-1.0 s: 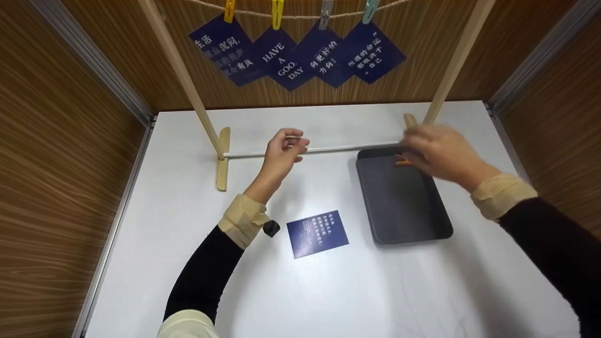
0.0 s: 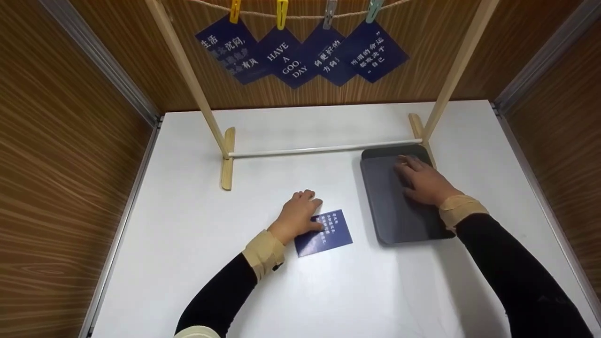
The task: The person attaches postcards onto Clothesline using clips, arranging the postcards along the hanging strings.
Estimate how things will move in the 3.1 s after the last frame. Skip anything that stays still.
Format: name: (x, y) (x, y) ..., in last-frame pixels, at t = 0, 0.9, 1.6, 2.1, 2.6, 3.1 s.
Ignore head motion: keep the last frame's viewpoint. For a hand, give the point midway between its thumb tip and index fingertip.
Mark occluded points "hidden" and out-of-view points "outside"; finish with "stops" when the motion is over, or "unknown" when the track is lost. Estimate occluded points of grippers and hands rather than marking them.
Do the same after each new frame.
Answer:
dark blue postcard with white text: (322, 234) (321, 231) (312, 222) (311, 216) (314, 211) (344, 178)
left hand: (328, 213) (323, 219) (316, 214) (321, 211) (318, 188) (333, 157)
right hand: (404, 175) (396, 204) (397, 204) (397, 203) (397, 206) (406, 200)

